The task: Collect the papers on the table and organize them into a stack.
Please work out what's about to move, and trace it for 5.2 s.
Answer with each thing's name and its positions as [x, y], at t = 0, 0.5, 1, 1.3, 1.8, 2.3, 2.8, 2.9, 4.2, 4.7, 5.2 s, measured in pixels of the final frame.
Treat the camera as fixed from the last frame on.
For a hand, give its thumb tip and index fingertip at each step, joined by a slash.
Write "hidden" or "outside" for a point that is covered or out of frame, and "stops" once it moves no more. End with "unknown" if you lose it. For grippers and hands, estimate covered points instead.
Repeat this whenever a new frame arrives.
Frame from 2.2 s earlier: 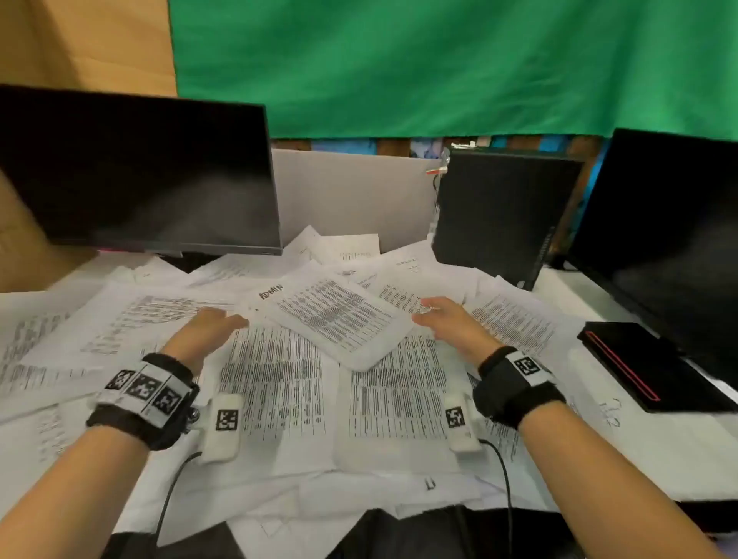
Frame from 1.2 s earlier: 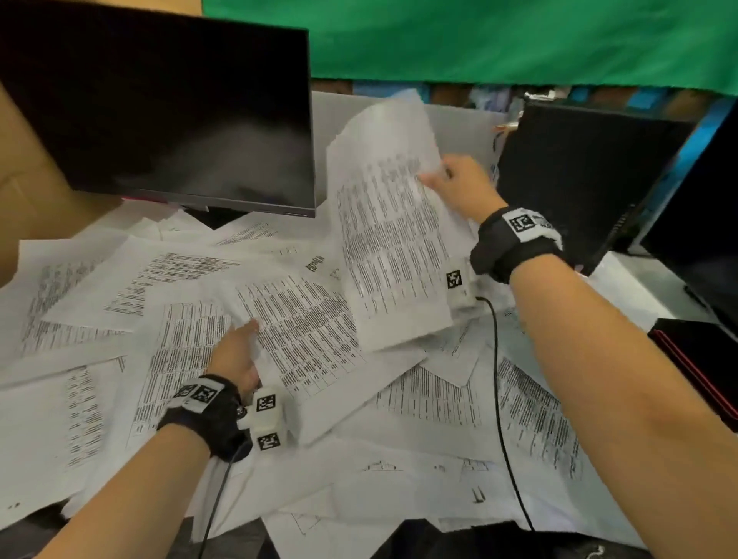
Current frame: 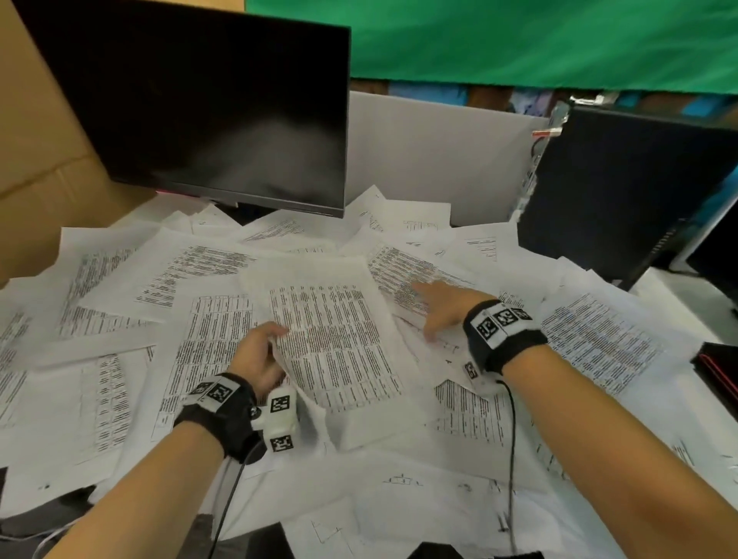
stack of printed papers: [334, 346] [339, 342] [341, 333] [314, 355] [356, 326] [349, 335] [345, 349] [336, 392] [343, 340] [342, 337] [348, 322]
printed sheet marked ADMIN: hidden hidden [406, 279] [348, 289] [358, 322] [349, 332] [347, 347] hidden hidden hidden hidden
printed sheet: [334, 343] [339, 339] [342, 332] [308, 348] hidden hidden hidden hidden hidden hidden hidden
printed sheet: [205, 348] [205, 348] [205, 348] [205, 348] [205, 348] [235, 347] [277, 189] [342, 221] [339, 341] [339, 338] hidden
printed sheet: [92, 288] [92, 288] [92, 288] [92, 288] [92, 288] [92, 288] hidden hidden [106, 290] [177, 280] [189, 331]
left hand: [291, 336]/[298, 330] [304, 339]/[304, 332] [299, 335]/[301, 334] [295, 336]/[309, 332] [299, 287]/[295, 296] [203, 335]/[171, 339] [212, 110]/[201, 99] [249, 170]/[244, 148] [219, 292]/[169, 283] [231, 292]/[228, 291] [408, 348]/[401, 349]
right hand: [431, 334]/[416, 282] [424, 345]/[414, 305] [423, 278]/[423, 266] [325, 352]/[310, 334] [387, 295]/[403, 288] [383, 340]/[393, 324] [383, 327]/[386, 330] [381, 332]/[381, 334] [375, 336]/[382, 324] [376, 338]/[381, 325] [378, 314]/[382, 319]

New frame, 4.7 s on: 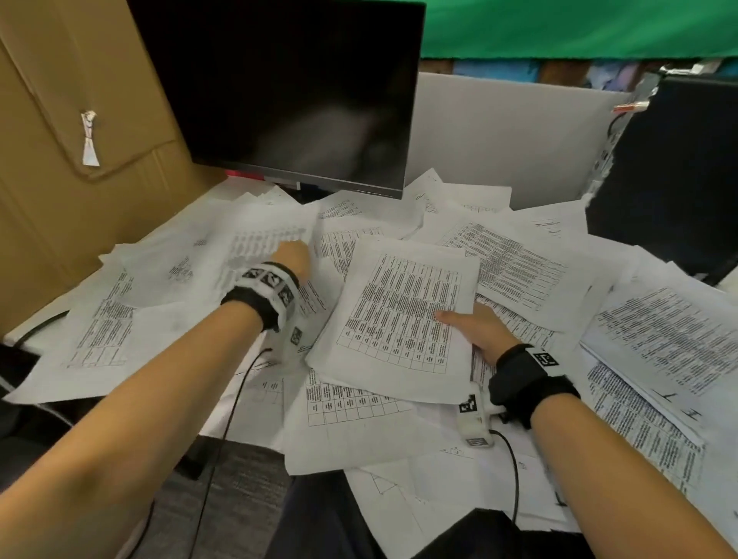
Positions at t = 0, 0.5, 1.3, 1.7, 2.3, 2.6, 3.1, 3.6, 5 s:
stack of printed papers: [398, 313] [405, 299] [403, 317] [411, 309] [446, 178] [436, 233] [409, 245] [397, 289] [397, 293]
printed sheet: [256, 248] [267, 293] [333, 160] [416, 286] hidden hidden hidden hidden hidden
printed sheet: [177, 360] [177, 360] [177, 360] [177, 360] [177, 360] [177, 360] [177, 360] [273, 326] [400, 290]
left hand: [299, 263]/[295, 263] [469, 323]/[460, 326] [297, 176]/[303, 159] [364, 273]/[359, 268] [363, 188]/[352, 160] [376, 135]/[374, 108] [377, 259]/[365, 263] [266, 310]/[245, 279] [341, 280]/[342, 263]
right hand: [433, 315]/[437, 304] [437, 291]/[439, 297] [436, 310]/[441, 299] [449, 295]/[442, 303] [480, 222]/[486, 194] [479, 180]/[486, 171] [429, 279]/[436, 271] [430, 305]/[435, 310] [448, 286]/[432, 289]

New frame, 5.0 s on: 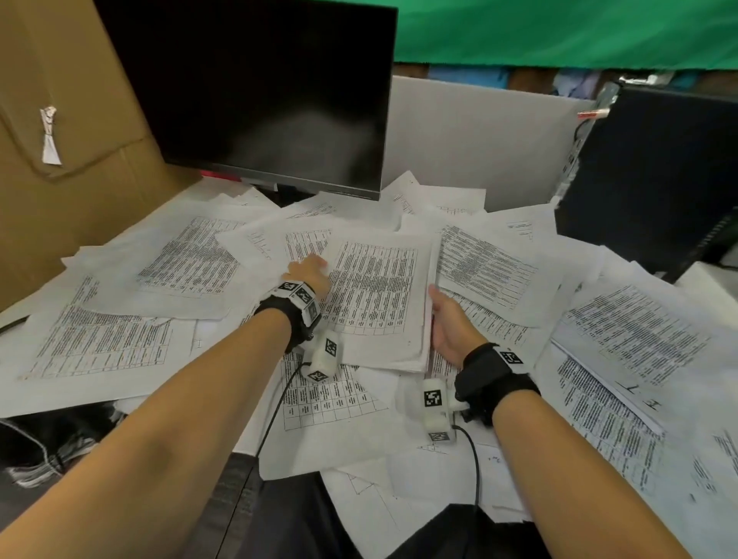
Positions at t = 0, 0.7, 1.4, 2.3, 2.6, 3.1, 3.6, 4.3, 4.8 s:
stack of printed papers: [375, 294] [371, 297] [360, 307] [360, 312] [359, 310] [364, 313] [365, 311] [363, 324] [355, 325]
printed sheet: [329, 403] [326, 372] [363, 284] [358, 307] [358, 307] [363, 309] [363, 309] hidden hidden
printed sheet marked IT: hidden hidden [292, 411] [292, 411] [292, 411] [292, 411] [284, 399] [195, 163] [245, 120]
printed sheet marked HR: hidden hidden hidden [302, 241] [299, 235] [303, 229] [299, 244] [362, 100] [360, 307]
left hand: [318, 282]/[320, 265] [296, 305]/[281, 305] [319, 256]/[305, 240] [284, 270]/[237, 267] [296, 246]/[287, 258] [284, 260]/[277, 291] [292, 289]/[265, 295] [263, 98]/[267, 67] outside
right hand: [424, 287]/[409, 290] [397, 307]/[406, 296] [403, 292]/[394, 302] [391, 311]/[392, 301] [395, 315]/[394, 303] [400, 322]/[400, 301] [400, 320]/[404, 300] [393, 259]/[430, 237] [382, 318]/[389, 303]

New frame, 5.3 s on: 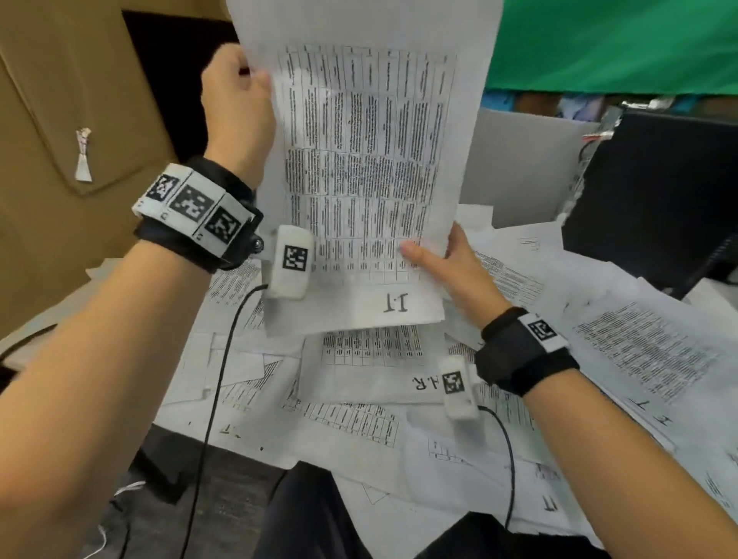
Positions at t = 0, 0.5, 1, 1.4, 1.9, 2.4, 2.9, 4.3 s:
stack of printed papers: [375, 363] [370, 322] [376, 320] [329, 272] [376, 313] [372, 320] [362, 350] [368, 324]
printed sheet marked IT: [363, 167] [370, 312] [375, 315] hidden hidden hidden hidden hidden
printed sheet: [213, 264] [213, 264] [228, 230] [378, 253] [375, 304] [368, 313] hidden hidden
printed sheet: hidden hidden hidden [197, 274] [222, 265] [172, 206] [380, 243] hidden
printed sheet: [95, 339] [95, 339] [95, 339] [95, 339] [95, 339] [95, 339] [95, 339] [363, 322]
left hand: [261, 73]/[270, 68] [276, 302]/[237, 282] [254, 249]/[236, 260] [399, 344]/[384, 342] [195, 300]/[179, 284] [179, 219]/[175, 210] [266, 260]/[268, 267] [228, 302]/[188, 298]
right hand: [402, 242]/[430, 216] [398, 329]/[411, 323] [408, 318]/[423, 307] [377, 307]/[374, 292] [396, 331]/[408, 322] [392, 315]/[425, 289] [392, 292]/[393, 281] [411, 315]/[420, 307]

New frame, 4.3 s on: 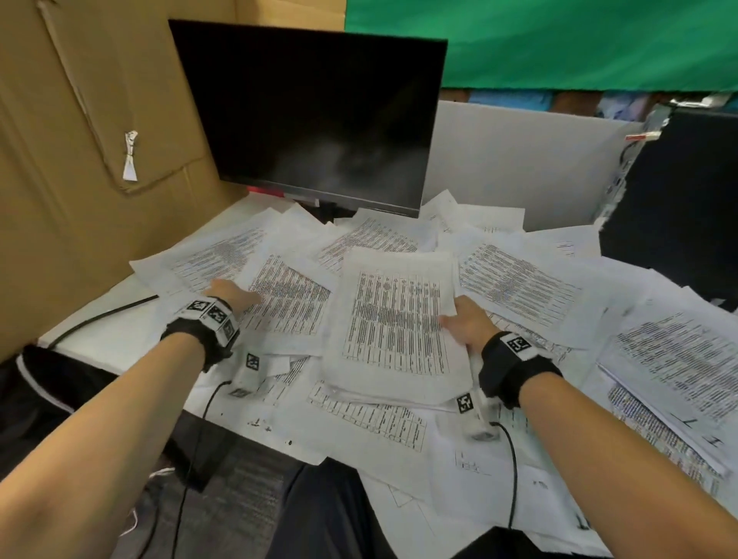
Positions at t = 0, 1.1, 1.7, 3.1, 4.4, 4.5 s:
stack of printed papers: [394, 325] [383, 290] [392, 303] [406, 311] [366, 307] [368, 307]
printed sheet: [288, 300] [382, 283] hidden hidden hidden hidden
printed sheet: [213, 256] [234, 254] [327, 227] hidden hidden hidden
printed sheet: hidden [212, 308] [212, 308] [351, 240] [365, 301] [367, 301]
left hand: [258, 298]/[222, 294] [259, 286]/[238, 274] [357, 283]/[354, 282] [300, 241]/[296, 233] [297, 281]/[277, 266] [298, 278]/[274, 270]
right hand: [438, 318]/[447, 310] [406, 318]/[406, 320] [397, 314]/[415, 320] [400, 318]/[406, 327] [397, 321]/[396, 316] [396, 321]/[397, 316]

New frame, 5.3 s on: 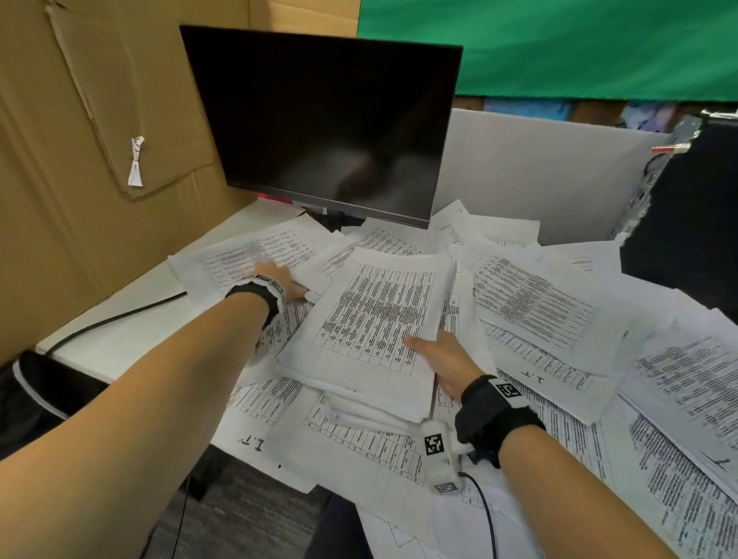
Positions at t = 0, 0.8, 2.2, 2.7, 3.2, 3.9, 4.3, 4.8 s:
stack of printed papers: [372, 325] [375, 324] [435, 329] [379, 320] [432, 161] [414, 316] [407, 346] [407, 346]
printed sheet: [254, 256] [236, 267] [370, 236] [388, 330] hidden hidden hidden hidden
printed sheet marked IT: [263, 409] [263, 409] [263, 409] [263, 409] [263, 409] [263, 409] [291, 354] [329, 234]
left hand: [307, 288]/[282, 274] [265, 293]/[261, 291] [323, 212]/[310, 212] [322, 297]/[320, 303] [331, 150]/[343, 122] [342, 267]/[341, 270] [285, 336]/[261, 332] [319, 170]/[316, 153]
right hand: [404, 338]/[405, 333] [406, 339]/[407, 333] [412, 329]/[409, 333] [407, 337]/[410, 324] [482, 193]/[474, 179] [437, 311]/[467, 299] [437, 347]/[484, 325] [450, 335]/[479, 313]

